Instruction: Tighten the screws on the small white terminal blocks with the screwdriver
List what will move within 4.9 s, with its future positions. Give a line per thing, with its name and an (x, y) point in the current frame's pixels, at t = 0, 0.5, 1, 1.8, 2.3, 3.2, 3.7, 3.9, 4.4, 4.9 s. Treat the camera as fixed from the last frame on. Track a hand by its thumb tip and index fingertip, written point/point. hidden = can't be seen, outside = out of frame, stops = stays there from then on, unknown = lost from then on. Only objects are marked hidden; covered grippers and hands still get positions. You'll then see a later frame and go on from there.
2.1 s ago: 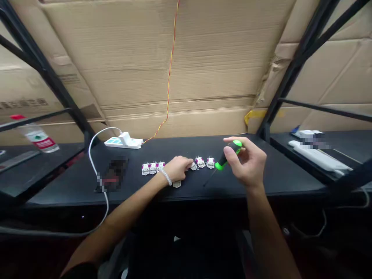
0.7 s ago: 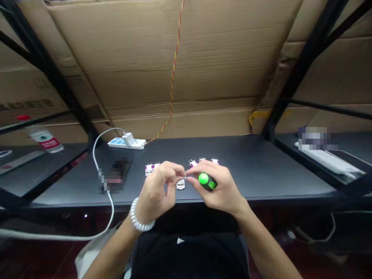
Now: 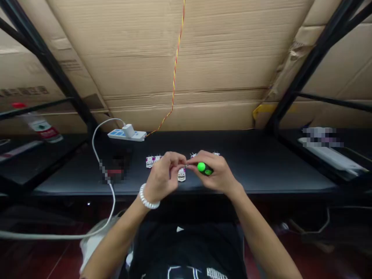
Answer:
left hand: (179, 163)/(176, 170) (182, 162)/(181, 167) (185, 162)/(177, 165) (183, 163)/(182, 162) (186, 162)/(186, 163) (189, 160)/(172, 157) (188, 162)/(166, 159) (189, 163)/(164, 161) (190, 165)/(164, 164) (190, 161)/(164, 162)
right hand: (189, 169)/(186, 167) (189, 168)/(189, 166) (190, 167)/(188, 164) (193, 165)/(188, 164) (192, 166)/(186, 164) (194, 163)/(188, 162) (192, 164)/(189, 165) (191, 166)/(188, 167) (191, 166)/(190, 169) (192, 162)/(191, 165)

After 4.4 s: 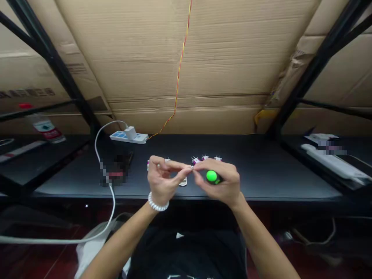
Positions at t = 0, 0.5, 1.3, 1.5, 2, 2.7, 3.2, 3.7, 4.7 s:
green and black screwdriver: (214, 177) (210, 178) (197, 181) (193, 184) stops
left hand: (193, 170)/(167, 168) (193, 166)/(167, 166) (180, 178)/(183, 178) (180, 178)/(182, 181) (177, 179)/(182, 183) (177, 180)/(182, 182) stops
right hand: (194, 171)/(193, 174) (195, 166)/(194, 169) (187, 178)/(185, 179) (187, 182)/(185, 183) (188, 184)/(185, 185) (188, 184)/(183, 184) (191, 184)/(183, 186) stops

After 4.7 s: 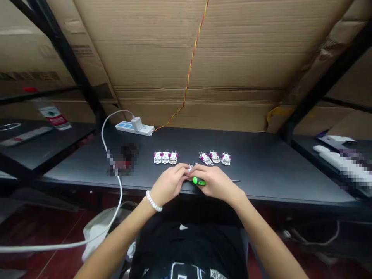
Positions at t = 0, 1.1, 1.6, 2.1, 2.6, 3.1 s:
green and black screwdriver: (200, 181) (234, 156) (214, 173) (205, 177) (206, 178) (205, 181)
left hand: (186, 176)/(190, 177) (190, 176)/(194, 179) (191, 176)/(194, 178) (190, 175)/(195, 176) (192, 175)/(194, 175) (189, 177)/(199, 172)
right hand: (197, 180)/(189, 181) (239, 151)/(228, 141) (205, 176)/(200, 172) (198, 176)/(196, 180) (201, 177)/(194, 178) (200, 179)/(194, 181)

